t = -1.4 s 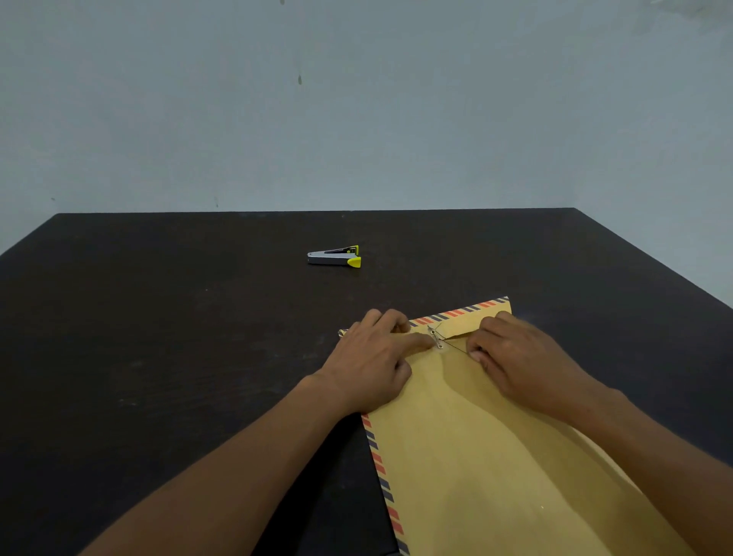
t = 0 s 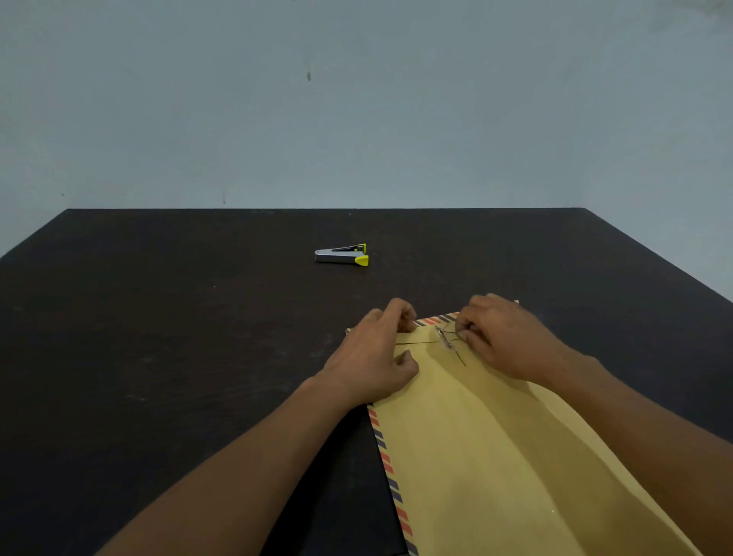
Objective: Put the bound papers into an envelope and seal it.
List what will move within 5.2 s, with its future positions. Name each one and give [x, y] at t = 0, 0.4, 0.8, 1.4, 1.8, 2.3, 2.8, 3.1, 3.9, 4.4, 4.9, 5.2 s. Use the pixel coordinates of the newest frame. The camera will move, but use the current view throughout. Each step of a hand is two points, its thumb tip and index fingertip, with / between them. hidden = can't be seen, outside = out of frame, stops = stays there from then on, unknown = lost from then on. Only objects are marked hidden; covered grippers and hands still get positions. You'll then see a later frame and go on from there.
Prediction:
yellow airmail envelope: [504, 447] [506, 452] [542, 416] [537, 360] [529, 373] [523, 402] [492, 302] [458, 315] [500, 394] [528, 408] [465, 315] [455, 303]
left hand: [413, 357]/[416, 321] [416, 350]/[423, 334] [421, 349]/[419, 336] [442, 439]/[434, 355] [431, 462]/[415, 390] [413, 521]/[390, 432] [338, 142]/[330, 145] [314, 217]/[311, 223] [413, 369]/[427, 330] [460, 382]/[427, 346] [447, 368]/[426, 335] [446, 360]/[432, 326]
right hand: [461, 330]/[460, 336] [478, 346]/[476, 348] [485, 341]/[461, 327] [501, 394]/[491, 366] [619, 438]/[602, 397] [678, 469]/[670, 464] [732, 238]/outside [591, 344]/[595, 314] [538, 297]/[518, 284] [476, 371]/[490, 341] [501, 372]/[513, 333] [512, 347]/[524, 321]

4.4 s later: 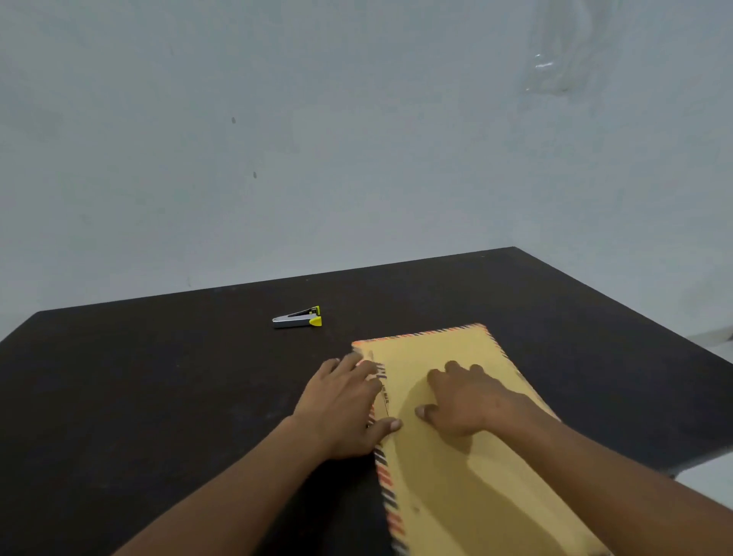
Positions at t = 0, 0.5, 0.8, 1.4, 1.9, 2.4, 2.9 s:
yellow airmail envelope: [470, 436] [404, 359] [397, 348] [379, 300] [372, 290] stops
grey and yellow stapler: [299, 319] [299, 319] [299, 319] [299, 319] [299, 319] [270, 310] [251, 295]
left hand: [400, 420]/[374, 392] [389, 409]/[372, 382] [388, 403]/[379, 373] [377, 342]/[360, 318] [365, 327]/[351, 302] [253, 329]/[241, 308] [230, 329]/[222, 318]
right hand: [418, 408]/[431, 379] [437, 405]/[448, 368] [448, 381]/[460, 356] [420, 316]/[419, 305] [411, 307]/[411, 296] [286, 322]/[285, 308] [252, 301]/[260, 293]

